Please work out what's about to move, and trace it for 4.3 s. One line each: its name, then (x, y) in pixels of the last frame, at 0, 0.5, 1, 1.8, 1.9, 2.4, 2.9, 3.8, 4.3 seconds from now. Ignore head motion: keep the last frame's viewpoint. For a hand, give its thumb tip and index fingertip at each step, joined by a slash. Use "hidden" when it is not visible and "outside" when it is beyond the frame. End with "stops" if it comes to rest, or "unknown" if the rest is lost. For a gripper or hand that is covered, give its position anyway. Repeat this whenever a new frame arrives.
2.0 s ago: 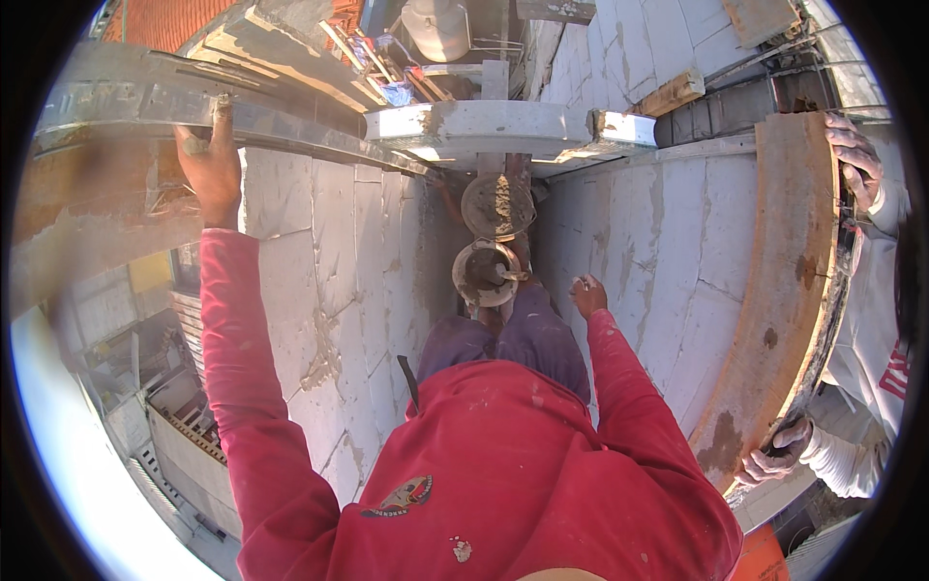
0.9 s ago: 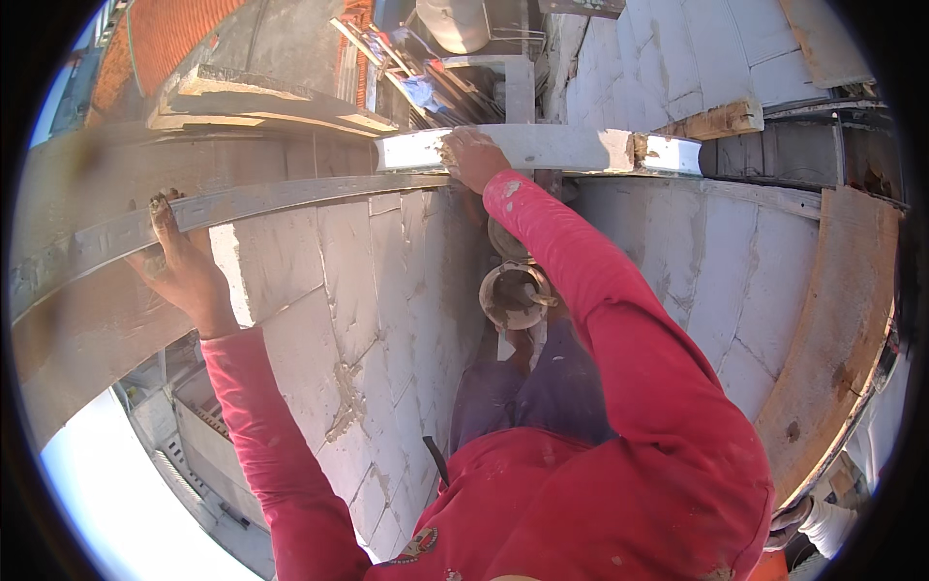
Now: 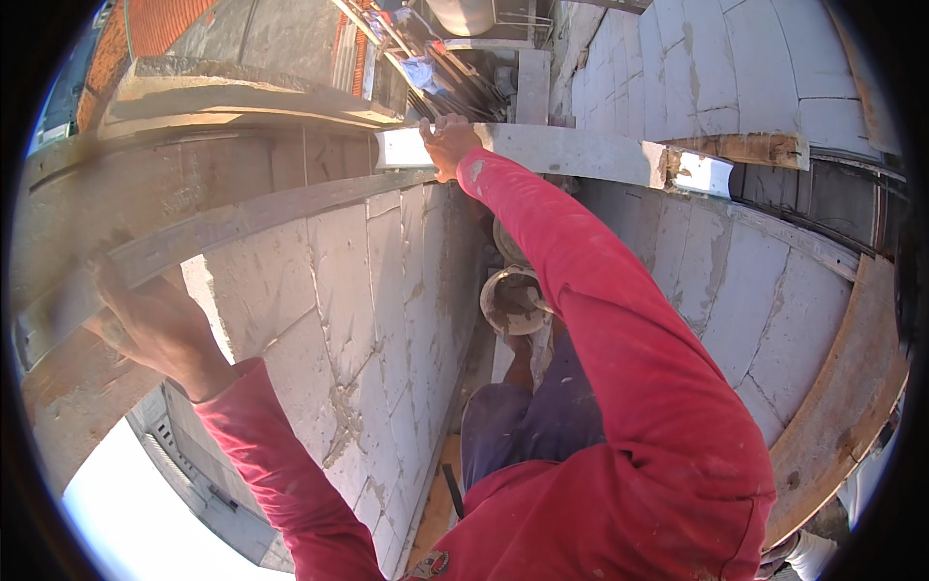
long gray metal channel: (250, 216) (250, 214) (249, 213) (245, 210) (242, 213) (243, 220) (249, 218) (235, 239) (234, 245)
left hand: (130, 259)/(112, 239) (129, 249)/(112, 223) (146, 239)/(123, 217) (137, 244)/(115, 222) (141, 258)/(111, 215) (132, 250)/(115, 225) (140, 240)/(136, 220) (151, 281)/(129, 230) (149, 303)/(139, 244)

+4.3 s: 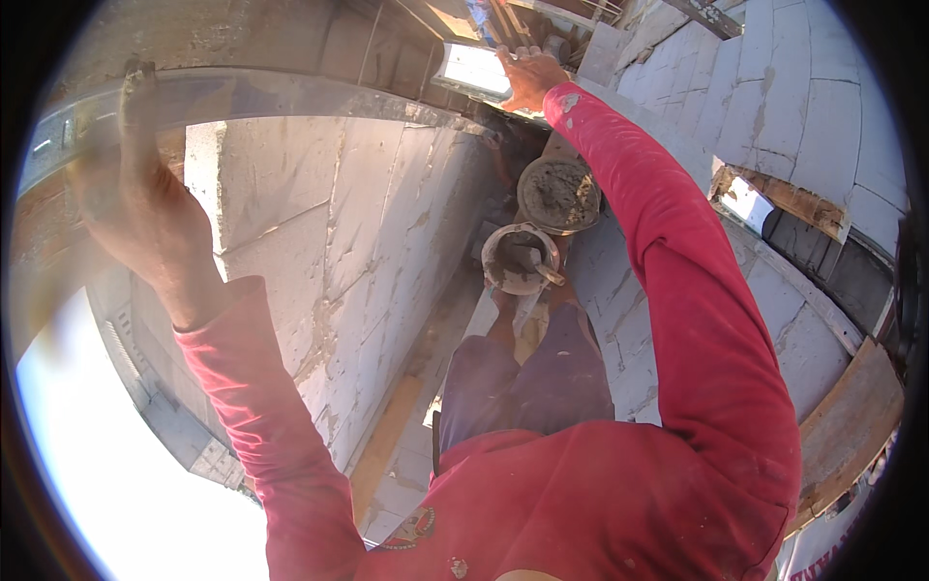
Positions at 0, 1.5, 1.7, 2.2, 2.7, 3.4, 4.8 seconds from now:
long gray metal channel: (269, 93) (297, 70) stops
left hand: (134, 147)/(150, 62) (158, 67)/(126, 71) (159, 75)/(130, 69) (176, 58)/(148, 58) (163, 71)/(153, 40) (166, 61)/(168, 47) (180, 51)/(152, 58)

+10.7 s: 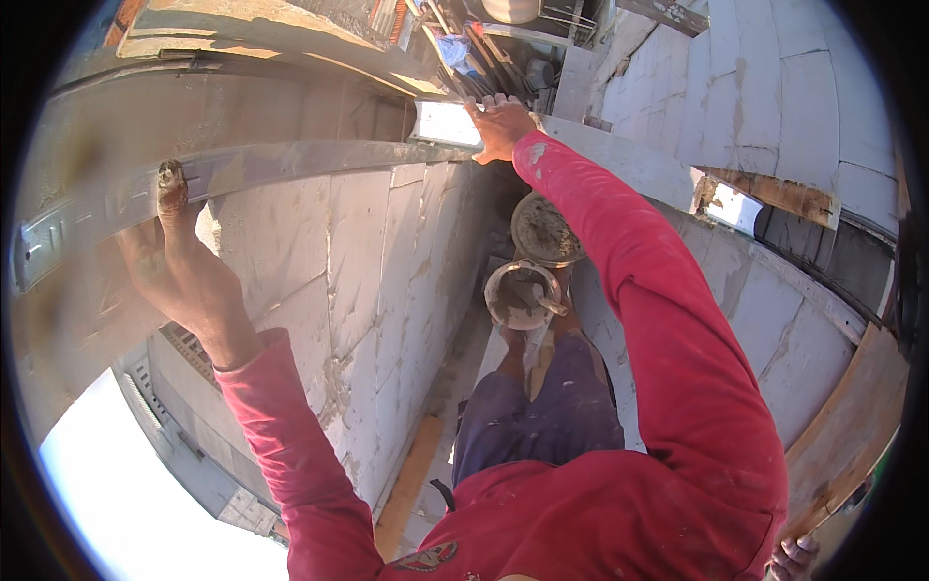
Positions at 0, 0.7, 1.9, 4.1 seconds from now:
right hand: (483, 158)/(474, 103) (482, 158)/(474, 103) (480, 159)/(472, 104) (460, 160)/(450, 101)

